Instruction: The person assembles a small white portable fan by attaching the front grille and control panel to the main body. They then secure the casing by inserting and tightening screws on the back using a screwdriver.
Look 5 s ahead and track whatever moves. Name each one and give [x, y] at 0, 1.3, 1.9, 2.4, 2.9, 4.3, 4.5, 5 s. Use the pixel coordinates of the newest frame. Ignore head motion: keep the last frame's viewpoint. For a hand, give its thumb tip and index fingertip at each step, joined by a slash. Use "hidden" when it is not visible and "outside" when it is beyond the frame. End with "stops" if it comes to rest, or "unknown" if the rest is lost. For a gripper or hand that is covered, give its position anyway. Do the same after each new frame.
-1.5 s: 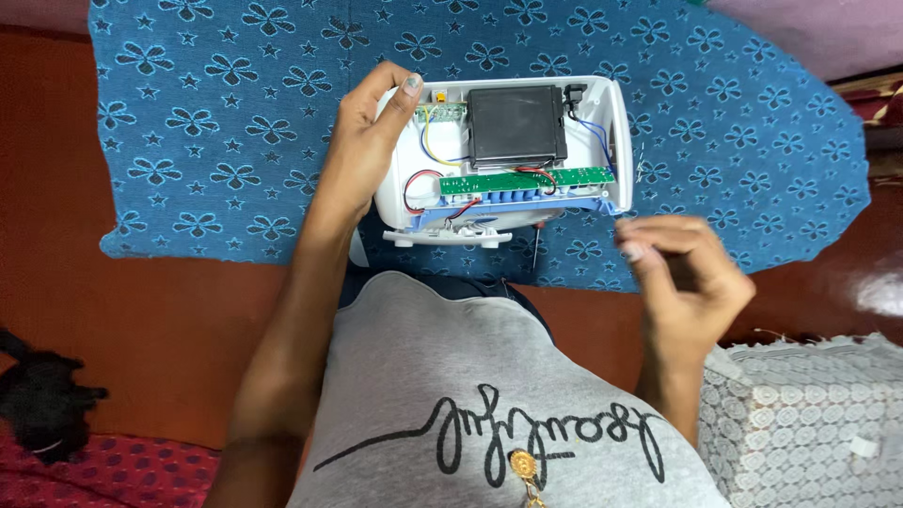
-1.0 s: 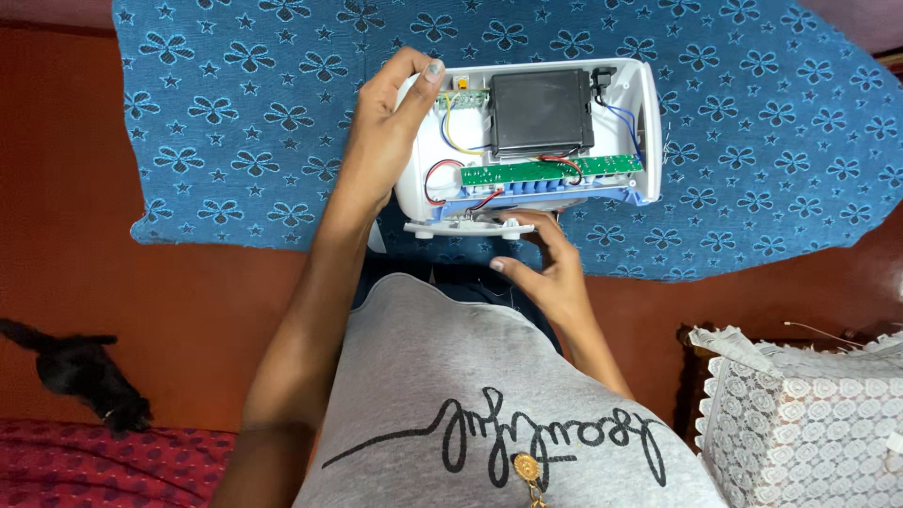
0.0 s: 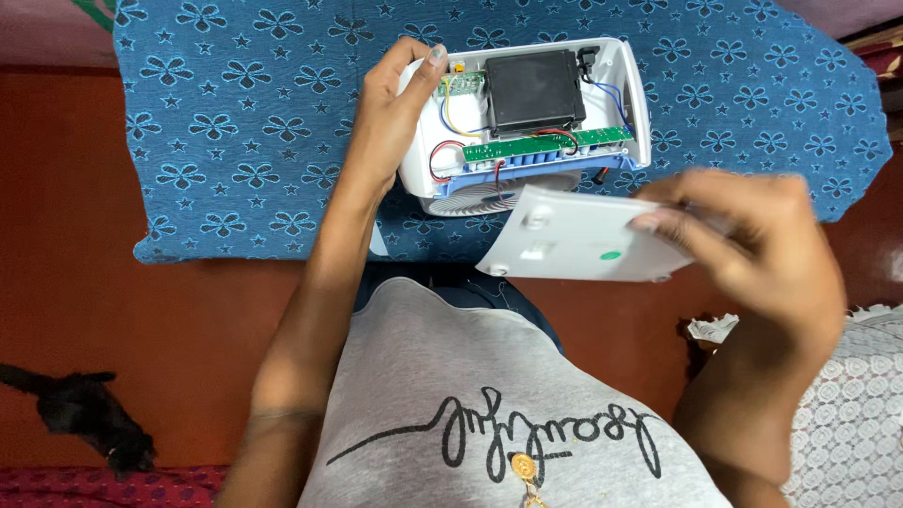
white portable fan: [522, 130] [500, 154] [487, 152] [494, 157] [503, 170] [484, 158] [485, 173] [506, 138]
white base cover with green sticker: [593, 237] [518, 108] [499, 106] [503, 114] [509, 109] [496, 182] [497, 199] [511, 123]
left hand: [440, 58]/[444, 83] [458, 55]/[446, 65] [406, 21]/[448, 42] [465, 67]/[450, 75] [469, 67]/[452, 47] [432, 224]/[415, 151] [426, 229]/[425, 175] [440, 126]/[426, 75]
right hand: [649, 220]/[645, 205] [538, 186]/[473, 44] [543, 200]/[461, 67] [550, 191]/[465, 72] [554, 180]/[461, 68] [567, 178]/[582, 118] [570, 194]/[566, 139] [587, 88]/[587, 53]

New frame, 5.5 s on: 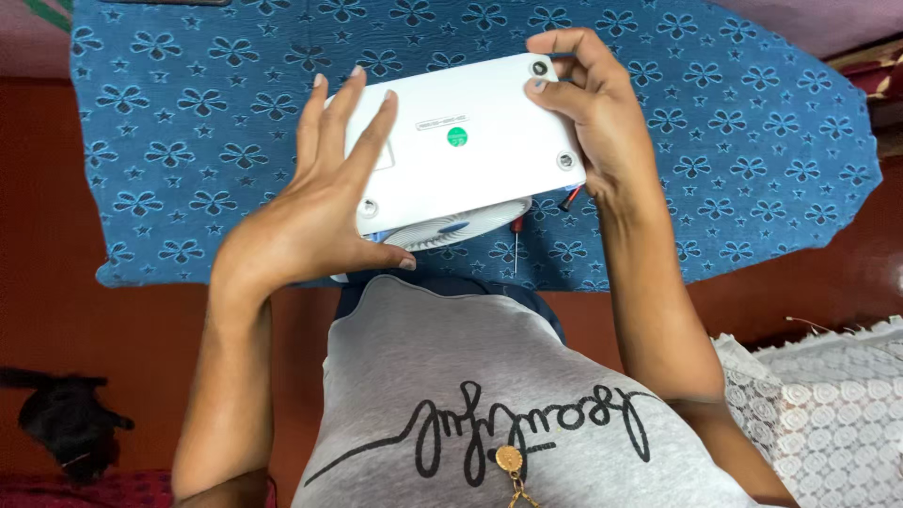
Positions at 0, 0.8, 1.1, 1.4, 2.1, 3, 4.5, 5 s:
white portable fan: [454, 190] [463, 180] [460, 173] [456, 179] [450, 156] [451, 170] stops
white base cover with green sticker: [459, 141] [463, 99] [461, 84] [448, 73] hidden hidden hidden hidden
left hand: [404, 277]/[386, 102] [405, 207]/[397, 124] [401, 178]/[391, 115] [383, 146]/[364, 91] [404, 84]/[391, 52] [403, 108]/[389, 70] [402, 118]/[400, 71] [404, 115]/[388, 66]
right hand: [532, 90]/[534, 48] [540, 41]/[531, 11] [538, 28]/[522, 9] [532, 34]/[511, 36] [508, 39]/[503, 54] [491, 109]/[483, 66] [491, 118]/[478, 68] [487, 114]/[474, 64]

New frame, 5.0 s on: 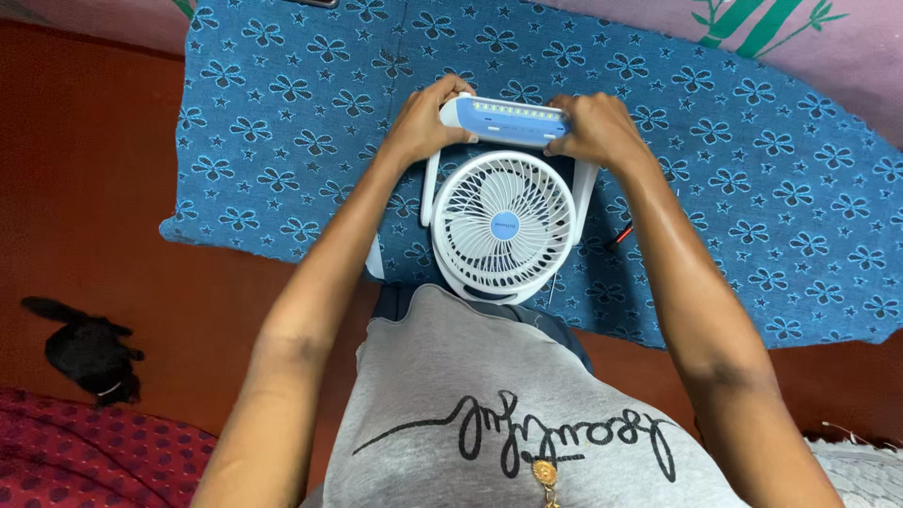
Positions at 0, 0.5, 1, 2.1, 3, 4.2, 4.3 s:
white portable fan: [508, 195] [520, 225] [507, 252] [500, 240] [507, 256] [521, 238] [507, 240]
white base cover with green sticker: hidden [546, 155] [569, 212] [565, 212] [567, 216] [534, 245] [514, 244]
left hand: [475, 142]/[471, 96] [441, 135]/[458, 100] [511, 212]/[504, 167] [534, 219]/[529, 167] [540, 210]/[534, 162] [450, 273]/[452, 194] [429, 270]/[430, 192]
right hand: [550, 155]/[547, 108] [595, 205]/[590, 152] [588, 246]/[596, 209] [545, 290]/[524, 160] [550, 291]/[532, 166] [617, 233]/[629, 170] [582, 252]/[592, 197]

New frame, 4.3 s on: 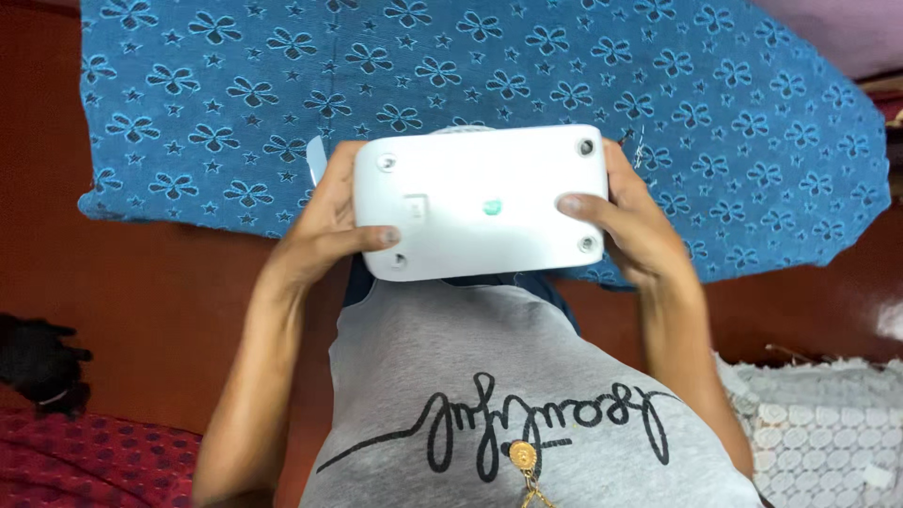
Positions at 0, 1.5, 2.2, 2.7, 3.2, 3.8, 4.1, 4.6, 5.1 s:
white portable fan: [480, 198] [471, 128] [474, 133] [476, 128] [479, 119] [481, 119] [478, 119] [482, 112] [423, 95]
translucent light cover strip: [317, 164] [317, 164] [317, 164] [317, 164] [317, 164] [317, 164] [317, 164] [317, 164] [357, 155]
left hand: [396, 237]/[389, 148] [402, 20]/[400, 62] [420, 88]/[400, 42] [422, 78]/[399, 34] [426, 73]/[403, 19] [425, 67]/[407, 12] [419, 72]/[399, 24] [350, 79]/[317, 69] [359, 157]/[359, 137]
right hand: [560, 205]/[566, 146] [520, 58]/[518, 21] [513, 80]/[525, 28] [515, 74]/[533, 24] [518, 72]/[535, 13] [516, 70]/[528, 16] [510, 70]/[528, 31] [524, 67]/[541, 10] [613, 83]/[615, 77]

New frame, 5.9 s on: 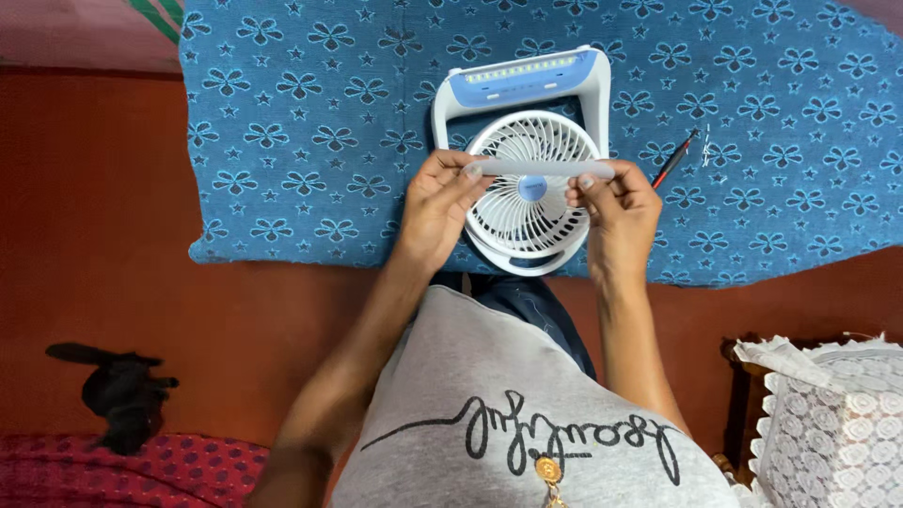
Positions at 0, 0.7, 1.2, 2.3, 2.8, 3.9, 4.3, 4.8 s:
translucent light cover strip: [539, 168] [499, 224] [521, 88] [503, 187] [489, 109] [513, 69] [511, 73] [512, 76]
left hand: [471, 170]/[471, 161] [504, 169]/[489, 137] [444, 99]/[451, 81] [483, 129]/[489, 106] [428, 73]/[424, 58] [452, 90]/[448, 68] [455, 99]/[451, 74] [454, 100]/[453, 81]
right hand: [587, 175]/[590, 168] [517, 175]/[514, 166] [574, 75]/[566, 78] [511, 146]/[508, 141] [531, 137]/[525, 128] [546, 75]/[542, 39] [537, 87]/[534, 51] [536, 82]/[538, 46]

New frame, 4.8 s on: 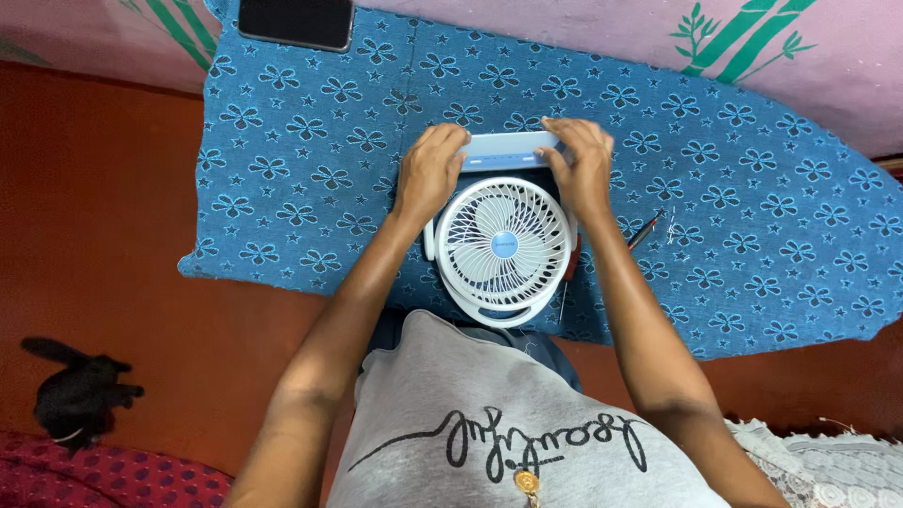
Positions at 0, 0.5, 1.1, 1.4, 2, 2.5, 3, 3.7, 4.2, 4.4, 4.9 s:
white portable fan: [504, 222] [504, 222] [505, 223] [505, 232] [500, 248] [502, 251] [505, 268] [512, 264] [540, 201] [555, 173] [550, 171]
white base cover with green sticker: hidden hidden hidden hidden [517, 177] [531, 184] [537, 215] [527, 213] [555, 124] [554, 127] [550, 129]
translucent light cover strip: [505, 144] [508, 143] [506, 143] [507, 158] [517, 216] [528, 223] hidden hidden hidden hidden hidden
left hand: [464, 154]/[466, 139] [467, 148]/[468, 129] [467, 150]/[467, 143] [462, 168]/[464, 154] [463, 227]/[465, 191] [449, 194]/[454, 175] [457, 239]/[459, 197] [441, 233]/[445, 192] [468, 116]/[461, 99] [472, 109]/[467, 73] [473, 101]/[464, 77]
right hand: [538, 152]/[544, 123] [545, 137]/[544, 131] [544, 153]/[540, 134] [547, 171]/[546, 141] [564, 227]/[579, 183] [587, 243]/[600, 203] [589, 273]/[607, 237] [568, 272]/[601, 191] [604, 188]/[647, 111] [585, 185]/[644, 120] [571, 194]/[642, 126]

